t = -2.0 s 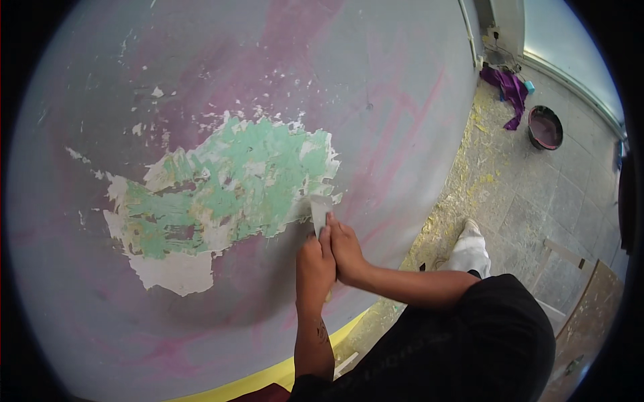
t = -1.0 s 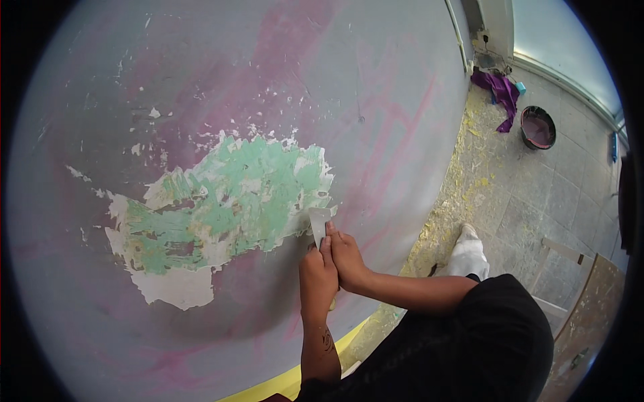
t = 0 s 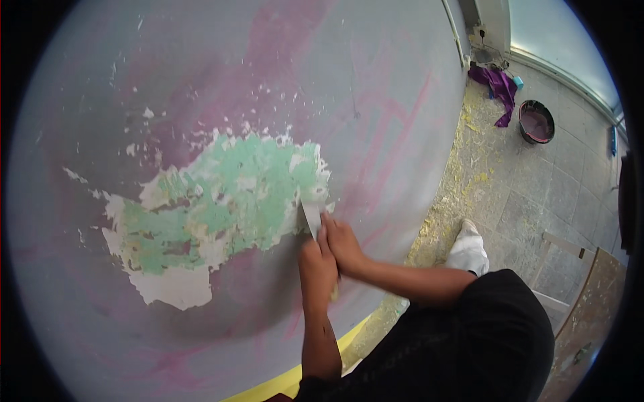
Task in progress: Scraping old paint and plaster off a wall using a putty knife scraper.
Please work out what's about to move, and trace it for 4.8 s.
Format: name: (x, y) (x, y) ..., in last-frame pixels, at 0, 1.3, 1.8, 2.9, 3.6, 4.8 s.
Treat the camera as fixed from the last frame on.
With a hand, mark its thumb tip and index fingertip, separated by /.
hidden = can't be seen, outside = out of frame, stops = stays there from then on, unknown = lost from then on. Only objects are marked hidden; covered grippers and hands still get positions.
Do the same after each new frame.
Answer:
metal putty knife scraper: (316, 227) (315, 216) (318, 213) (320, 225) (322, 211) (320, 213)
left hand: (319, 222)/(322, 238) (320, 225)/(328, 246) (324, 214)/(330, 236) (326, 220)/(333, 243) (329, 216)/(335, 240) (325, 214)/(330, 233)
right hand: (322, 206)/(321, 230) (322, 204)/(312, 228) (325, 196)/(317, 221) (326, 201)/(317, 223) (332, 194)/(320, 220) (332, 196)/(319, 217)

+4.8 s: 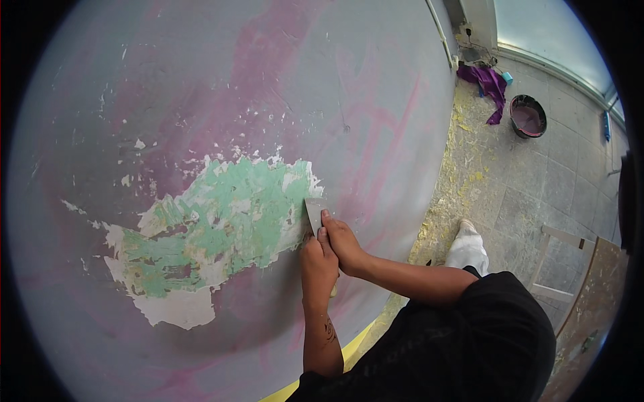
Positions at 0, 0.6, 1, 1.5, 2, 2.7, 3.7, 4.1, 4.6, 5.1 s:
metal putty knife scraper: (317, 227) (327, 217) (326, 218) (325, 222) (324, 222) (339, 202) (330, 207) (327, 208) (326, 203) (322, 220)
left hand: (322, 229)/(329, 247) (331, 221)/(338, 235) (328, 220)/(332, 236) (328, 225)/(338, 248) (327, 225)/(334, 244) (339, 210)/(344, 228) (334, 210)/(344, 231) (328, 213)/(336, 231) (328, 207)/(333, 229) (326, 217)/(331, 237)
right hand: (328, 210)/(316, 231) (338, 202)/(325, 225) (335, 229)/(313, 239) (333, 204)/(320, 225) (330, 214)/(317, 233) (347, 201)/(334, 223) (336, 195)/(331, 215) (340, 195)/(327, 220) (334, 195)/(327, 225) (336, 201)/(323, 231)

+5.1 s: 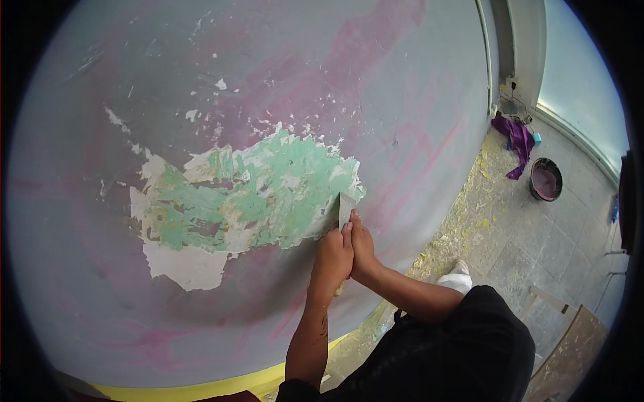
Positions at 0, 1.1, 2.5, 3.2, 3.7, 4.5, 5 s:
metal putty knife scraper: (344, 221) (371, 228) (358, 200) (361, 190) (364, 189) (356, 188) (355, 182)
left hand: (350, 219)/(347, 239) (383, 263)/(382, 243) (256, 308)/(245, 286) (255, 307)/(249, 286) (256, 305)/(247, 287) stops
right hand: (361, 207)/(341, 231) (369, 238)/(377, 223) (362, 227)/(361, 197) (364, 214)/(362, 183) (366, 219)/(364, 187) (361, 211)/(358, 179) (357, 202)/(354, 171)

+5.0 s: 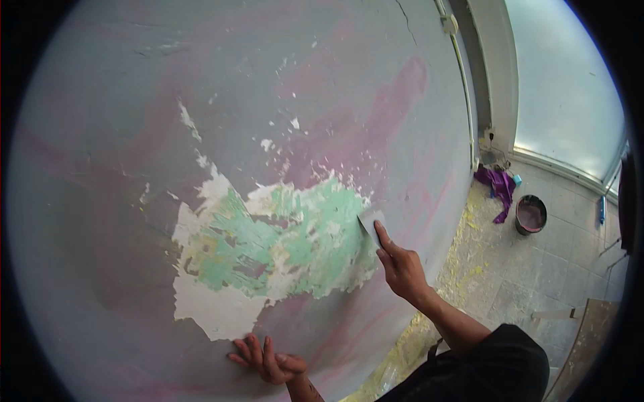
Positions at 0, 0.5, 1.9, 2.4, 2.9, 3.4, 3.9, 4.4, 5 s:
metal putty knife scraper: (378, 234) (380, 240) (375, 246) (370, 215) (364, 222) (360, 211) (342, 218) (340, 212) (407, 260)
right hand: (379, 253)/(378, 223) (385, 259)/(382, 228) (382, 263)/(373, 237) (369, 235)/(369, 201) (359, 238)/(365, 208) (357, 215)/(362, 195) (336, 230)/(344, 209) (332, 220)/(339, 202) (403, 273)/(404, 238)

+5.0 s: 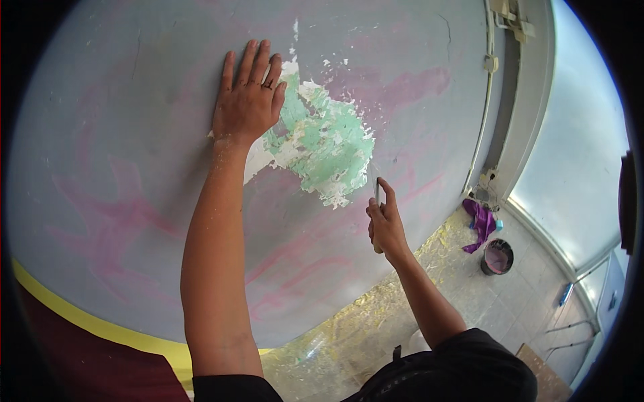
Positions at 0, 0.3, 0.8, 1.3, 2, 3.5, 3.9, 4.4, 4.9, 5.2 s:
metal putty knife scraper: (377, 195) (372, 205) (386, 174) (384, 172) (389, 176) (310, 120) (301, 97) (309, 110) (293, 59) (293, 93)
left hand: (279, 82)/(274, 56) (279, 91)/(272, 67) (267, 93)/(270, 65) (272, 91)/(273, 68) (270, 200)/(272, 180) (235, 132)/(230, 103) (242, 126)/(238, 97) (236, 130)/(231, 102) (241, 126)/(235, 99) (245, 127)/(235, 97)
right hand: (371, 201)/(381, 179) (374, 218)/(372, 198) (389, 189)/(388, 164) (386, 186)/(382, 160) (393, 194)/(389, 168) (315, 138)/(306, 107) (308, 119)/(300, 90) (315, 133)/(307, 102) (297, 84)/(291, 57) (299, 114)/(289, 88)

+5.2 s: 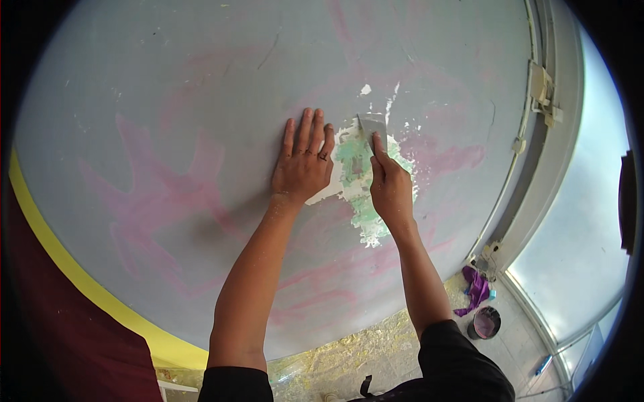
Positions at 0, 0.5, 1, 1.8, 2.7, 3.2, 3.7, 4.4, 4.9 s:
metal putty knife scraper: (376, 142) (379, 147) (377, 143) (378, 137) (379, 136) (382, 154) (379, 142) (389, 134) (378, 138)
right hand: (377, 161)/(374, 136) (378, 166)/(380, 139) (377, 163)/(377, 137) (379, 157)/(377, 132) (380, 160)/(377, 136) (384, 171)/(383, 145) (380, 163)/(381, 136) (385, 153)/(386, 130) (378, 159)/(380, 135)

